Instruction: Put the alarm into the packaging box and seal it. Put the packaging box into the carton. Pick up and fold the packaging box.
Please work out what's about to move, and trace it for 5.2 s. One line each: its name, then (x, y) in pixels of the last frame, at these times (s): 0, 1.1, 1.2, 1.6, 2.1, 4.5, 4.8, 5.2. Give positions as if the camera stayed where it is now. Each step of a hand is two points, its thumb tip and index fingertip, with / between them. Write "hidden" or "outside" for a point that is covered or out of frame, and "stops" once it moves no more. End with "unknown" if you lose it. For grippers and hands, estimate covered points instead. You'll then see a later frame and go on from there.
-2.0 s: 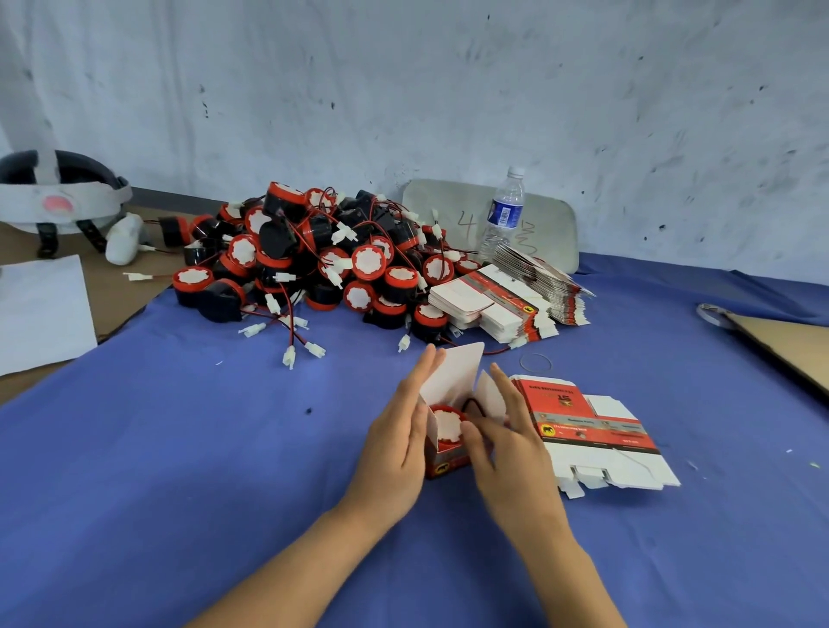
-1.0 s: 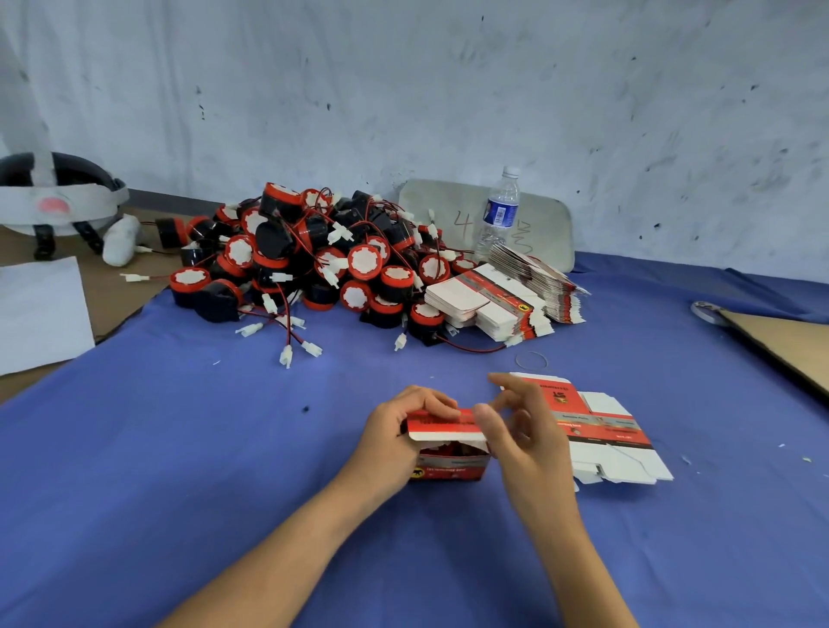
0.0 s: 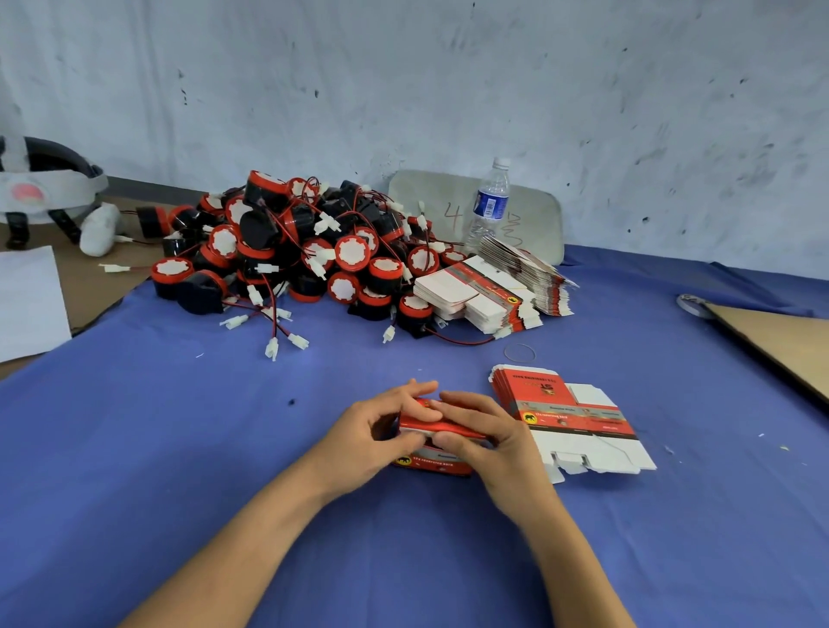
red and white packaging box: (438, 438) (437, 443) (437, 443) (435, 442) (431, 421) hidden hidden hidden
red and white packaging box: (570, 418) (570, 418) (570, 418) (570, 418) (570, 418) (475, 334) (412, 358) (457, 391)
left hand: (423, 436)/(440, 420) (431, 446)/(439, 441) (430, 447)/(435, 445) (431, 446)/(436, 450) (418, 436)/(432, 426) (440, 357)/(434, 360) (369, 382)/(367, 392) (417, 408)/(422, 409)
right hand: (435, 436)/(428, 403) (442, 436)/(424, 399) (444, 436)/(427, 397) (440, 439)/(429, 391) (430, 442)/(423, 403) (456, 428)/(454, 422) (443, 441)/(445, 405) (492, 395)/(467, 382)

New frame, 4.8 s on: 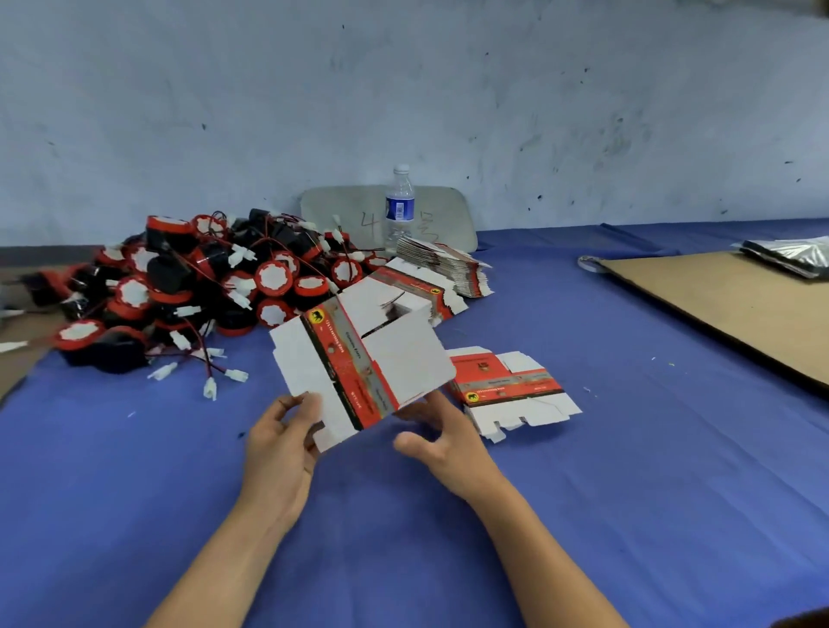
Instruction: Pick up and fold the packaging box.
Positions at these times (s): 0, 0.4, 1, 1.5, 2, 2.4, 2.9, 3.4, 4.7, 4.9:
red and white packaging box: (352, 365) (388, 382) (390, 398) (412, 398) (416, 384) (422, 390) (409, 401) (388, 428) (366, 471) (374, 467)
left hand: (313, 395)/(313, 405) (361, 407)/(367, 407) (376, 413)/(406, 411) (414, 455)/(422, 402) (415, 447)/(421, 381) (414, 446)/(416, 375) (328, 425)/(352, 437) (412, 431)/(390, 376) (360, 396)/(375, 363) (370, 406)/(385, 381)
right hand: (388, 429)/(387, 398) (425, 379)/(404, 374) (420, 393)/(405, 391) (427, 374)/(390, 384) (419, 391)/(402, 372) (429, 381)/(434, 355) (428, 384)/(495, 342) (407, 391)/(453, 345) (379, 407)/(376, 380) (389, 397)/(379, 380)

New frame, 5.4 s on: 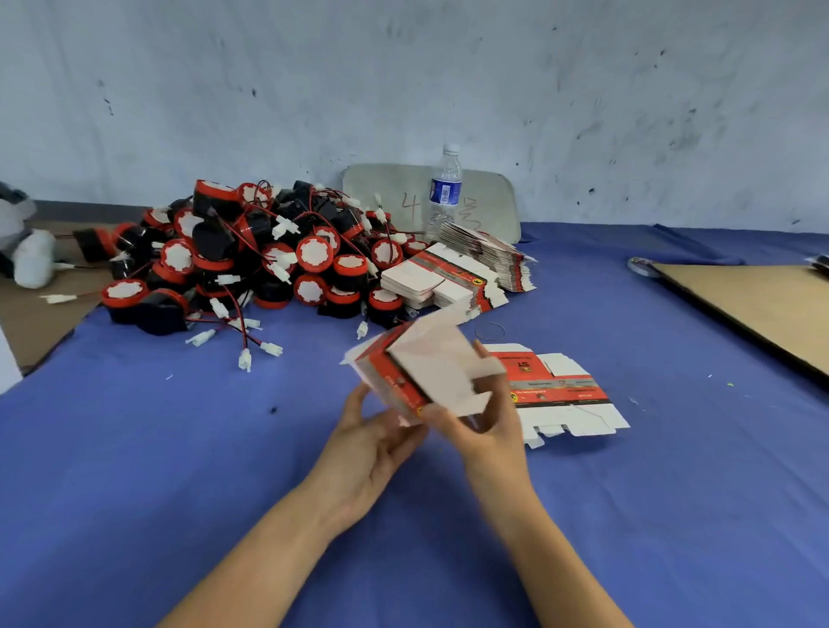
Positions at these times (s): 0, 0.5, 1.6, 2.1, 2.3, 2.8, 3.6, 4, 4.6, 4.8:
red and white packaging box: (421, 373) (434, 405) (431, 420) (428, 442) (430, 442) (427, 443) (420, 449) (433, 446) (454, 464) (444, 444)
left hand: (406, 421)/(396, 371) (424, 390)/(374, 318) (424, 409)/(404, 394) (399, 392)/(404, 409) (407, 384)/(431, 394) (421, 402)/(420, 342) (412, 399)/(439, 383) (417, 393)/(424, 353) (464, 510)/(459, 390) (476, 499)/(440, 371)
right hand: (424, 408)/(462, 342) (451, 398)/(455, 348) (480, 381)/(459, 392) (459, 377)/(458, 394) (472, 382)/(451, 383) (462, 379)/(446, 382) (449, 401)/(442, 385) (446, 393)/(441, 394) (483, 388)/(466, 416) (449, 410)/(438, 399)

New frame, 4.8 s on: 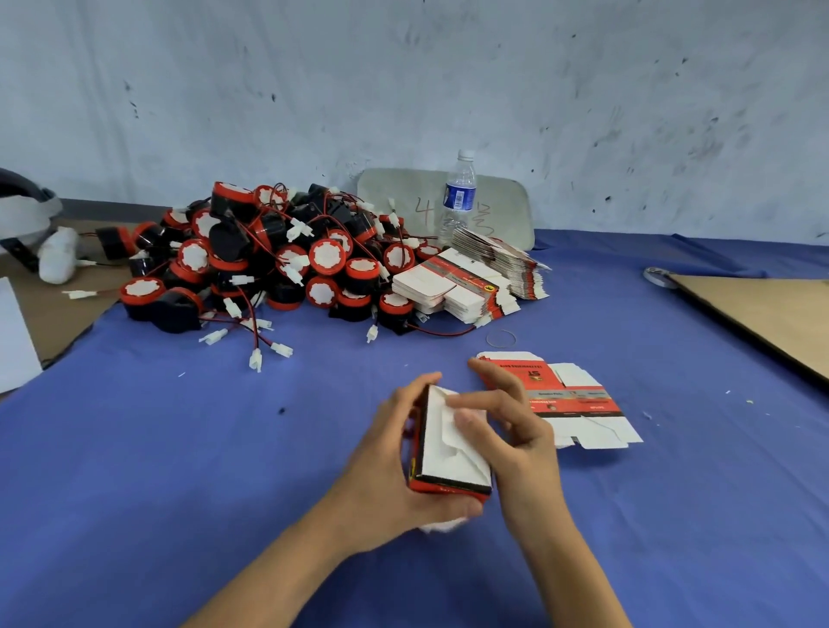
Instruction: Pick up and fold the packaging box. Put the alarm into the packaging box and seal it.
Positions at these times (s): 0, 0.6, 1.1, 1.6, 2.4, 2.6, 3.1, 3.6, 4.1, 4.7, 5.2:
red and white packaging box: (451, 453) (442, 433) (446, 434) (442, 419) (400, 434) (410, 448) (410, 448) (410, 448) (410, 448) (409, 446) (416, 445)
red and black alarm with wire: (177, 311) (177, 311) (177, 311) (177, 311) (184, 313) (177, 316) (412, 440) (394, 421) (398, 453) (384, 450) (402, 453)
left hand: (481, 510)/(449, 378) (474, 469)/(430, 358) (468, 466)/(430, 358) (468, 475)/(411, 340) (197, 337)/(188, 286) (203, 329)/(169, 301) (430, 382)/(438, 339) (415, 416)/(405, 336) (406, 437)/(432, 399) (432, 443)/(437, 376) (440, 458)/(422, 441)
right hand: (456, 418)/(446, 406) (437, 435)/(445, 371) (444, 438)/(442, 367) (444, 419)/(463, 355) (380, 456)/(376, 426) (405, 437)/(401, 407) (478, 418)/(531, 352) (511, 379)/(551, 341) (522, 385)/(530, 343) (463, 416)/(475, 394) (440, 416)/(454, 350)

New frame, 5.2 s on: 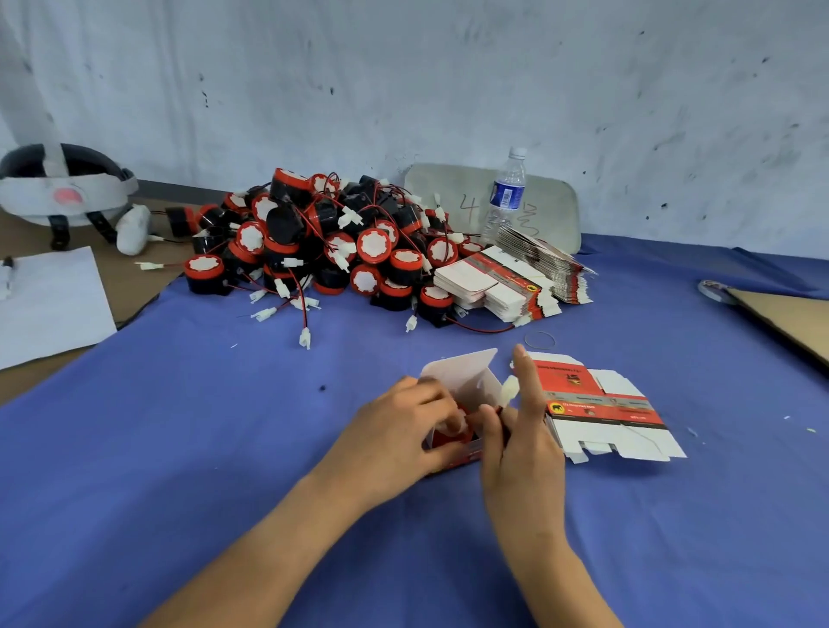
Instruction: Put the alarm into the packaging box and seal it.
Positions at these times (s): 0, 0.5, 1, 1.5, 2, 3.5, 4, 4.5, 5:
red and white packaging box: (460, 425) (459, 425) (455, 420) (445, 417) (436, 399) (447, 406) (448, 411) (446, 413) (438, 415)
red and black alarm with wire: (453, 425) (451, 425) (448, 422) (446, 412) (445, 404) hidden hidden hidden hidden
left hand: (474, 448)/(457, 430) (469, 449)/(447, 432) (472, 444)/(445, 430) (461, 431)/(457, 408) (465, 433)/(451, 360) (424, 401)/(409, 316) (419, 394)/(449, 359) (430, 400)/(447, 377) (421, 400)/(450, 376)
right hand: (477, 407)/(498, 341) (498, 395)/(502, 373) (500, 410)/(497, 408) (473, 379)/(467, 370) (463, 405)/(457, 383) (468, 415)/(455, 373) (441, 421)/(444, 394) (450, 415)/(446, 386) (456, 425)/(449, 394)

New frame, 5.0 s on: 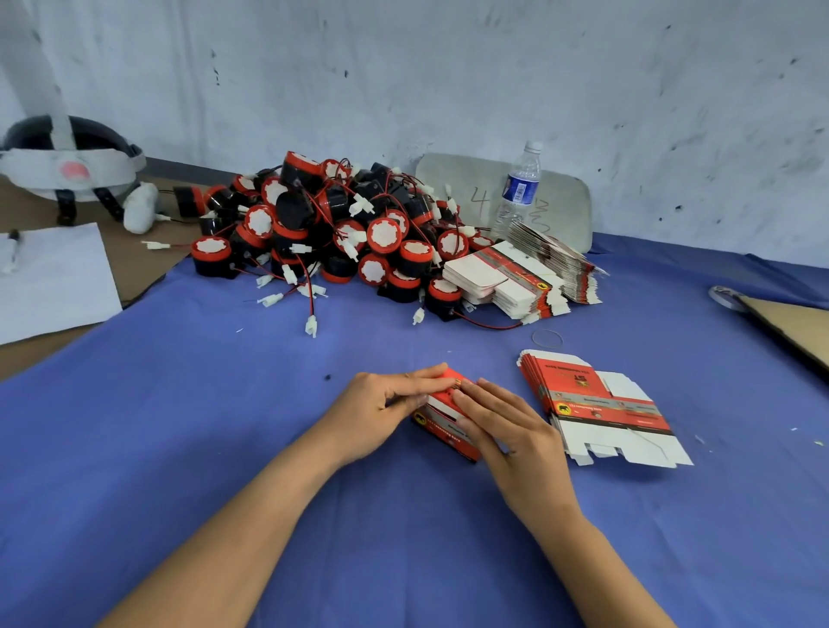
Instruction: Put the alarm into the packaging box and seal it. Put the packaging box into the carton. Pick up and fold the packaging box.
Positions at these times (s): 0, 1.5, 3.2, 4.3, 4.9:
red and white packaging box: (448, 412) (465, 408) hidden hidden hidden
red and white packaging box: (605, 410) (605, 410) (605, 410) (484, 361) (466, 387)
left hand: (427, 394)/(457, 372) (438, 404)/(448, 375) (408, 387)/(433, 384) (435, 370)/(437, 328) (475, 409)/(484, 368)
right hand: (462, 421)/(456, 390) (465, 439)/(466, 385) (821, 527)/outside (536, 382)/(539, 353) (464, 403)/(514, 339)

